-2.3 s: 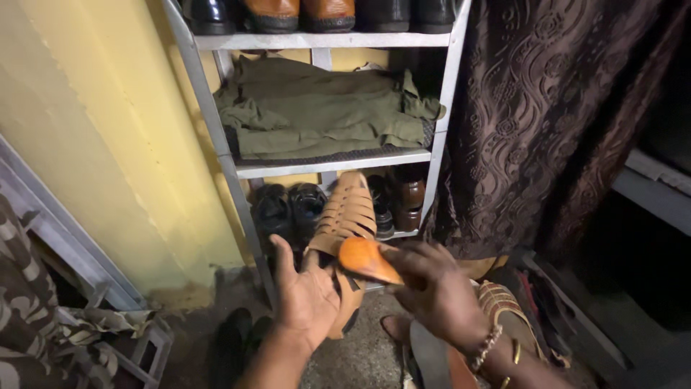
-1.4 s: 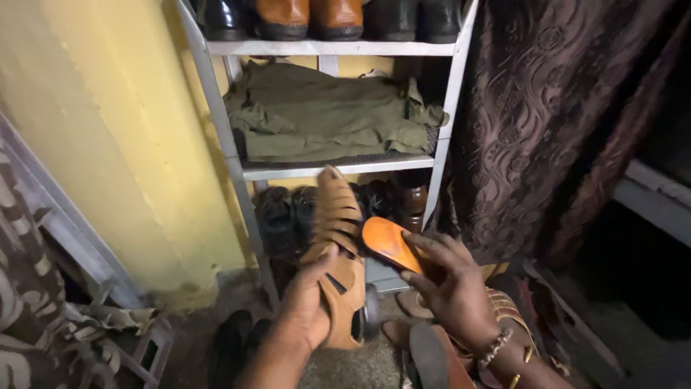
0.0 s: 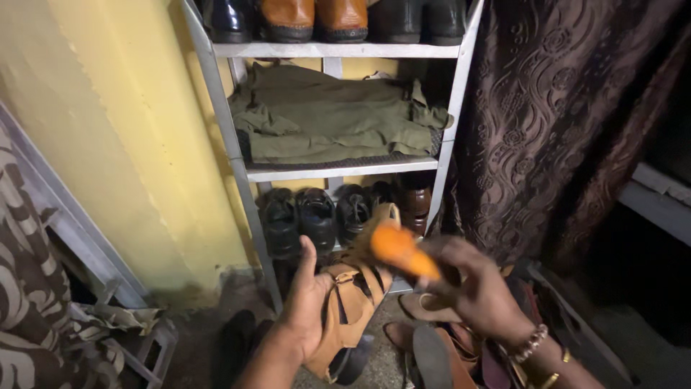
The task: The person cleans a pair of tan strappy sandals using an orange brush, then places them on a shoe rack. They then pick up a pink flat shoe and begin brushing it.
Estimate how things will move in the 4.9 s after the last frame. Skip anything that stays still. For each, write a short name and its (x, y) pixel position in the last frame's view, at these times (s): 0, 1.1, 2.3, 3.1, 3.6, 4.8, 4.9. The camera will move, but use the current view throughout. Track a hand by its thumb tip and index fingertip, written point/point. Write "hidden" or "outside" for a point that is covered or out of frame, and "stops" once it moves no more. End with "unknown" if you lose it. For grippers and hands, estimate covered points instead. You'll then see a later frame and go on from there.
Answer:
tan strappy sandal: (352, 297) (352, 299) (342, 284) (356, 273) (363, 278) (352, 281) (365, 279)
orange shoe brush: (408, 255) (413, 270) (420, 224) (449, 221) (455, 237) (369, 278) (401, 241)
left hand: (300, 237)/(374, 266) (337, 248)/(371, 266) (370, 312)/(375, 275) (403, 341)/(376, 286) (397, 346)/(371, 302) (315, 249)/(363, 253) (323, 250)/(372, 254)
right hand: (418, 283)/(412, 240) (430, 291)/(419, 246) (427, 252)/(429, 224) (447, 244)/(453, 216) (471, 247)/(461, 230) (379, 305)/(387, 253) (393, 279)/(407, 233)

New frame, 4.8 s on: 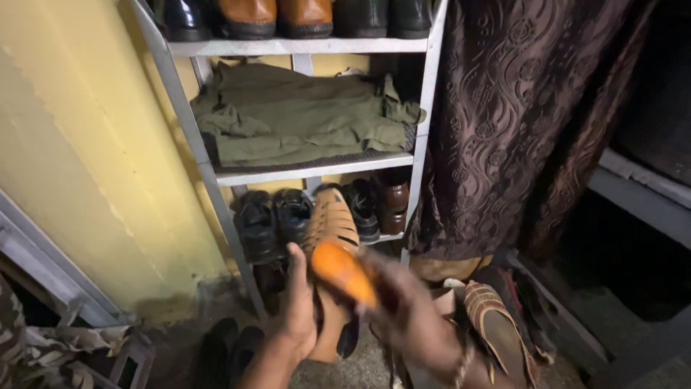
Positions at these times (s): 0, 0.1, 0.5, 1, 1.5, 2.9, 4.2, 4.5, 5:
tan strappy sandal: (329, 279) (342, 276) (336, 272) (328, 261) (339, 275) (337, 285) (269, 251) (282, 256) (286, 260)
orange shoe brush: (345, 276) (377, 235) (377, 228) (340, 292) (373, 250) (348, 280) (339, 294) (345, 296) (348, 305)
left hand: (289, 249)/(341, 250) (297, 250)/(349, 250) (275, 248)/(338, 249) (276, 240)/(338, 250) (278, 247)/(340, 242) (266, 245)/(338, 248) (208, 249)/(251, 221) (227, 246)/(271, 226) (231, 238)/(281, 220)
right hand: (357, 302)/(362, 248) (371, 274)/(383, 227) (375, 266)/(381, 225) (379, 270)/(372, 249) (390, 275)/(381, 243) (379, 312)/(366, 264) (345, 328)/(345, 279) (351, 311)/(353, 280) (346, 320)/(354, 281)

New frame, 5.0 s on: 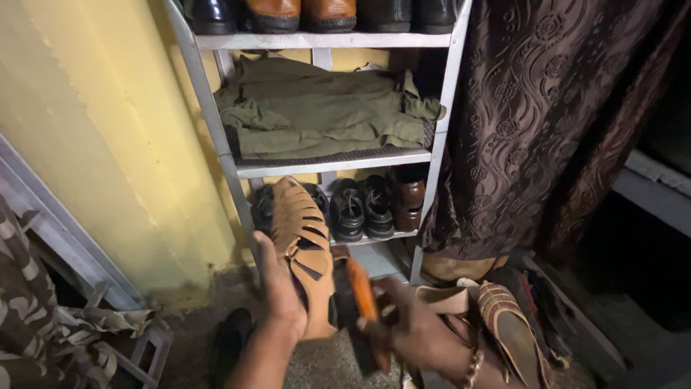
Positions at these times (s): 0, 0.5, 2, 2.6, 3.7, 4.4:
tan strappy sandal: (306, 257) (306, 262) (343, 307) (334, 290) (312, 271) (311, 286)
orange shoe brush: (364, 305) (368, 319) (385, 252) (367, 274) (385, 271) (406, 267)
left hand: (254, 233)/(301, 218) (255, 235)/(312, 226) (311, 234)/(366, 270) (292, 239)/(348, 254) (371, 279)/(366, 285) (377, 282)/(377, 286)
right hand: (362, 320)/(370, 282) (367, 334)/(373, 299) (388, 283)/(403, 245) (368, 306)/(380, 256) (385, 279)/(391, 258) (402, 275)/(411, 264)

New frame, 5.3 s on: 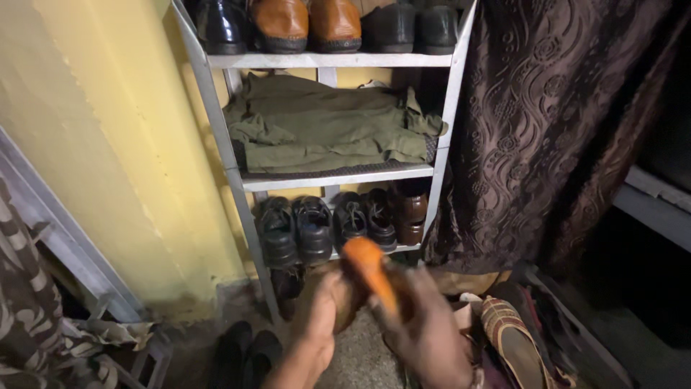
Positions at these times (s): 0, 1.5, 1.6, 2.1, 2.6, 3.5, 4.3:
tan strappy sandal: (337, 294) (324, 280) (321, 282) (328, 287) (296, 303) (296, 296) (342, 285)
orange shoe brush: (373, 273) (364, 317) (359, 336) (370, 286) (363, 271) (383, 259) (383, 253)
left hand: (329, 278)/(337, 272) (305, 245)/(309, 244) (298, 247)/(301, 244) (311, 254)/(330, 252) (297, 265)/(331, 262) (296, 262)/(358, 266) (350, 269)/(355, 265)
right hand: (373, 297)/(388, 258) (357, 346)/(375, 298) (355, 355)/(366, 306) (368, 321)/(392, 271) (369, 295)/(376, 251) (385, 295)/(382, 252) (395, 276)/(390, 238)

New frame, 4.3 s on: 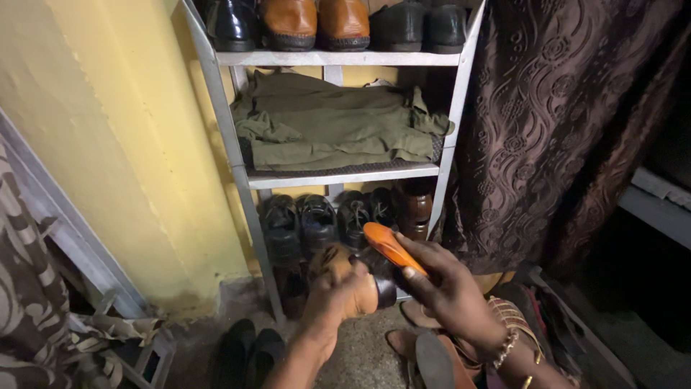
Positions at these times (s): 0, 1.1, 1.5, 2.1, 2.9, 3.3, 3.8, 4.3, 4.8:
tan strappy sandal: (351, 283) (353, 313) (358, 296) (389, 253) (365, 297) (370, 316) (369, 301) (370, 307) (368, 320)
orange shoe brush: (393, 252) (389, 286) (418, 268) (438, 253) (412, 275) (404, 250) (389, 258) (431, 240) (426, 256)
left hand: (360, 267)/(364, 263) (316, 265)/(338, 253) (387, 376)/(374, 345) (429, 317)/(390, 276) (364, 300)/(340, 251) (371, 311)/(357, 261) (359, 312)/(337, 249) (359, 319)/(343, 240) (350, 330)/(353, 258)
right hand: (405, 275)/(400, 237) (404, 311)/(388, 270) (402, 275)/(421, 265) (414, 276)/(449, 242) (403, 290)/(425, 264) (409, 286)/(411, 247) (409, 282)/(407, 242) (431, 261)/(433, 235) (442, 259)/(436, 254)

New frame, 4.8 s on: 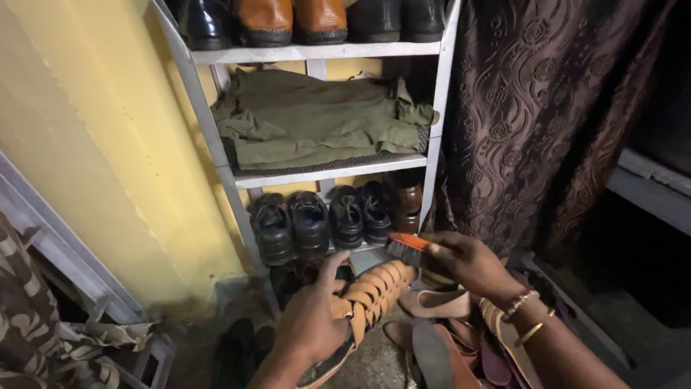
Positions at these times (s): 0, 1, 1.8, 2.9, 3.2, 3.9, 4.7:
tan strappy sandal: (358, 311) (362, 299) (336, 282) (282, 269) (307, 268) (346, 294) (354, 297)
orange shoe brush: (416, 245) (401, 247) (372, 268) (354, 310) (379, 269) (347, 269) (384, 248)
left hand: (341, 322)/(341, 250) (339, 290)/(346, 267) (318, 275)/(314, 255) (264, 269)/(256, 261) (293, 271)/(286, 256) (335, 283)/(337, 256) (345, 307)/(329, 235)
right hand: (431, 248)/(426, 243) (423, 258)/(420, 243) (371, 296)/(385, 267) (351, 314)/(377, 291) (380, 269)/(389, 256) (367, 299)/(360, 257) (399, 279)/(398, 244)

